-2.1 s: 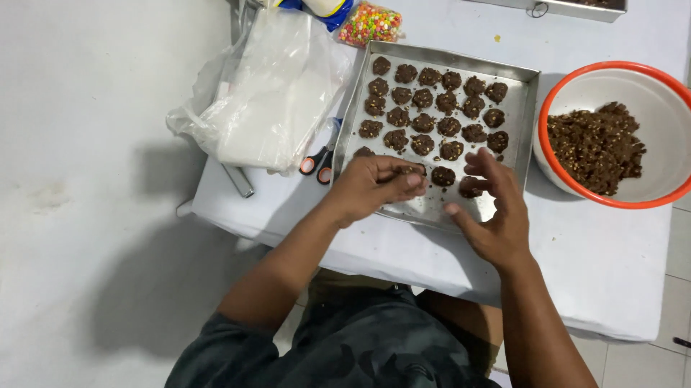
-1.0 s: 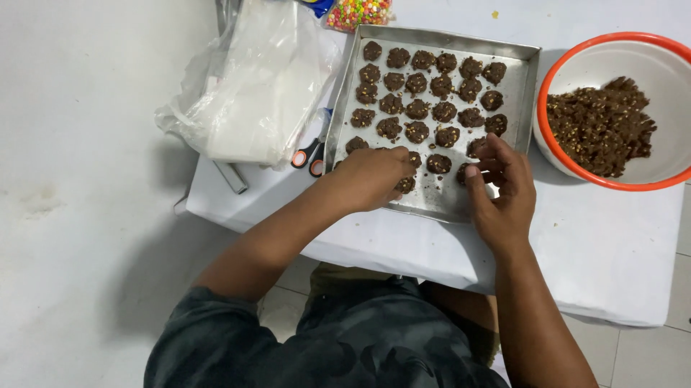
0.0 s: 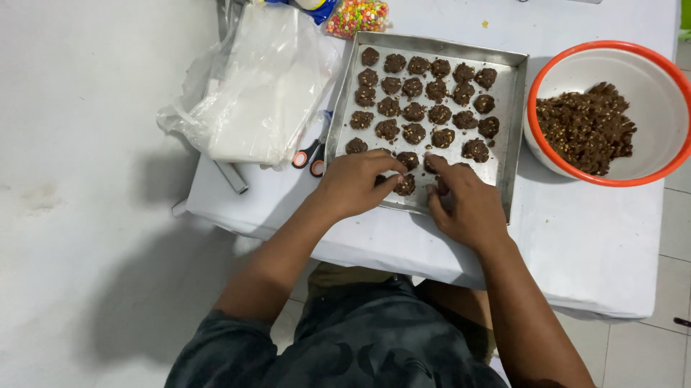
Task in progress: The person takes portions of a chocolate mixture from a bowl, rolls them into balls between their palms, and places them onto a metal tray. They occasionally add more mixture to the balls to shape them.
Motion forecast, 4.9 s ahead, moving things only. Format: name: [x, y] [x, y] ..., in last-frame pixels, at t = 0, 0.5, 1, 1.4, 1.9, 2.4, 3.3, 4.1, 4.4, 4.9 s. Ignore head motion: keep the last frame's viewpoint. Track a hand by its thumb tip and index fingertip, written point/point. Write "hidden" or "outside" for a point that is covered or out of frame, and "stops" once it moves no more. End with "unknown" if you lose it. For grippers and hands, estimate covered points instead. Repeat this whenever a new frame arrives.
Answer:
white bowl with orange rim: [610, 113] [610, 113] [610, 113] [610, 113] [610, 113] [610, 113] [610, 113] [610, 113] [609, 114] [603, 152]
left hand: [396, 177]/[404, 171] [344, 160]/[344, 150] [338, 164]/[340, 154] [336, 169]/[339, 159] [339, 170]/[341, 160] [338, 170]/[342, 160] [337, 174]/[341, 164] [336, 168]/[337, 159] stops
right hand: [432, 193]/[426, 156] [536, 176]/[541, 167] [531, 174]/[526, 172] [528, 173]/[524, 173] [530, 174]/[528, 175] [533, 173]/[530, 173] [532, 175]/[530, 176] [627, 99]/[619, 95] [572, 128]/[585, 96] [564, 172]/[578, 136]

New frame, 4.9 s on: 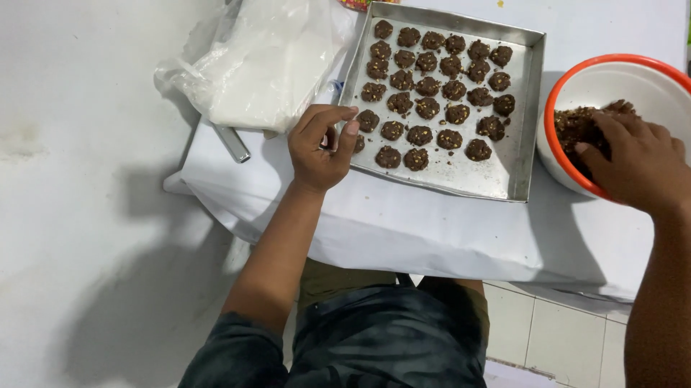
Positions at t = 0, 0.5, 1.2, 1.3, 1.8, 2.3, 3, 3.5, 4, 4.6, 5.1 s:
right hand: [582, 148]/[596, 113] [613, 131]/[616, 105] [623, 159]/[623, 129] [622, 163]/[618, 120] [615, 164]/[612, 140] [619, 160]/[619, 151] [663, 117]/[656, 106] [631, 118]/[639, 128] [631, 121]/[621, 117] [597, 129]/[597, 116] [617, 128]/[621, 111]

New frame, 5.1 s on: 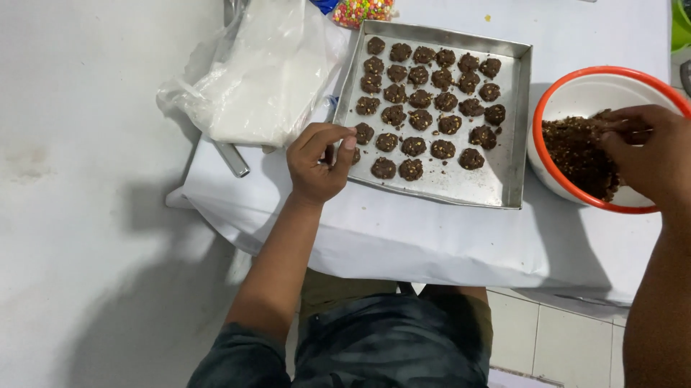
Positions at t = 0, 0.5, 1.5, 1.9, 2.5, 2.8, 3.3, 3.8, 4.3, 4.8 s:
chocolate nut ball: hidden [613, 139] [632, 141] hidden hidden hidden hidden hidden hidden [620, 141]
left hand: [350, 139]/[354, 135] [350, 140]/[353, 136] [348, 140]/[352, 137] [351, 140]/[356, 137] [354, 140]/[357, 136] [354, 141]/[358, 136] [357, 140]/[358, 136] [358, 143]/[359, 137] [357, 142]/[359, 140] [394, 159]/[393, 150]
right hand: [607, 136]/[610, 119] [619, 130]/[626, 126] [643, 131]/[640, 123] [612, 138]/[607, 133] [604, 159]/[590, 148] [604, 156]/[606, 147] [610, 137]/[607, 133] [601, 150]/[605, 140] [597, 146]/[604, 135] [620, 143]/[623, 126]

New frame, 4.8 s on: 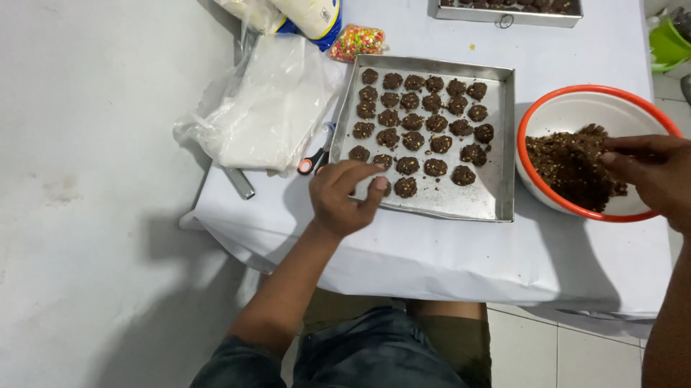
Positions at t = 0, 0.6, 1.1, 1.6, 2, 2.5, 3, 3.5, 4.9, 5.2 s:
white bowl with orange rim: [600, 153] [600, 153] [600, 153] [600, 149] [605, 103] [593, 98] stops
chocolate nut ball: [605, 154] [632, 166] [649, 171] [658, 182] [674, 197] [646, 89] [628, 69] [622, 82] [611, 70] [530, 98]
left hand: [382, 178]/[382, 170] [566, 227]/[569, 208] [575, 219]/[566, 210] [577, 202]/[555, 210] [582, 164]/[570, 156] [552, 197]/[554, 178] [546, 181]/[554, 151] [482, 115]/[488, 96] [402, 84]/[450, 83] [381, 90]/[434, 77]
right hand: [604, 155]/[606, 140] [639, 163]/[642, 150] [659, 167]/[659, 161] [668, 182]/[672, 170] [686, 190]/[686, 184] [654, 76]/[655, 78] [639, 59]/[639, 53] [637, 73]/[629, 73] [630, 56]/[620, 57] [547, 90]/[532, 83]

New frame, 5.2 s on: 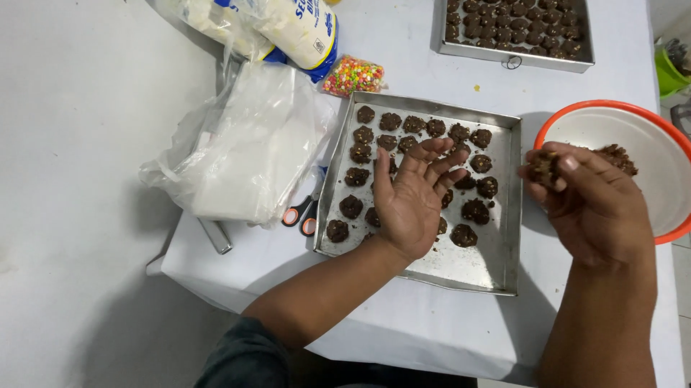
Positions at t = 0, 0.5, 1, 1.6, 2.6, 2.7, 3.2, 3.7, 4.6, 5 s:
chocolate nut ball: [543, 169] [459, 191] [453, 193] [453, 191] [425, 197] [425, 197] [432, 203] [436, 206] [433, 209] [432, 213]
left hand: [380, 153]/[440, 144] [390, 156]/[447, 145] [400, 155]/[455, 143] [393, 156]/[444, 148] [414, 165]/[441, 136] [416, 168]/[441, 135] [415, 151]/[456, 146] [420, 152]/[462, 153] [421, 153]/[457, 154] [415, 155]/[447, 156]
right hand: [563, 164]/[546, 152] [486, 203]/[463, 173] [471, 203]/[450, 176] [467, 195]/[453, 172] [439, 213]/[442, 198] [439, 214]/[439, 200] [437, 213]/[428, 186] [432, 221]/[428, 190] [437, 218]/[424, 199] [438, 220]/[425, 202]

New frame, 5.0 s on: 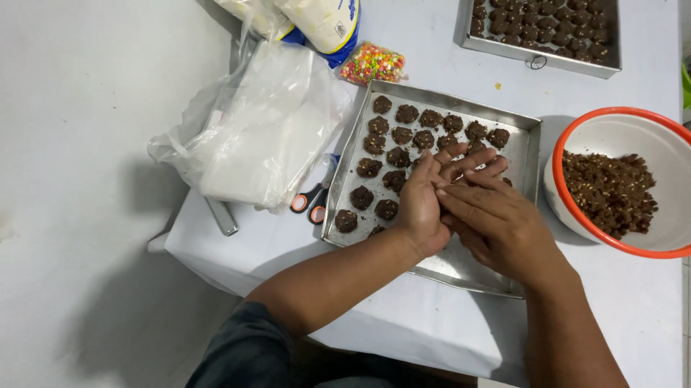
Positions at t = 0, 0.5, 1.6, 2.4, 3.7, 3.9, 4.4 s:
chocolate nut ball: [445, 210] [444, 215] [433, 184] [427, 185] [440, 192] [436, 190] [434, 190]
left hand: [431, 150]/[464, 153] [419, 149]/[462, 150] [397, 132]/[449, 125] [396, 127]/[456, 125] [394, 130]/[466, 127] [393, 132]/[458, 128] [398, 131]/[450, 134]
right hand: [450, 217]/[439, 198] [455, 213]/[441, 212] [435, 220]/[445, 169] [429, 223]/[426, 183] [446, 206]/[453, 192] [452, 205]/[451, 192] [444, 202]/[447, 196]

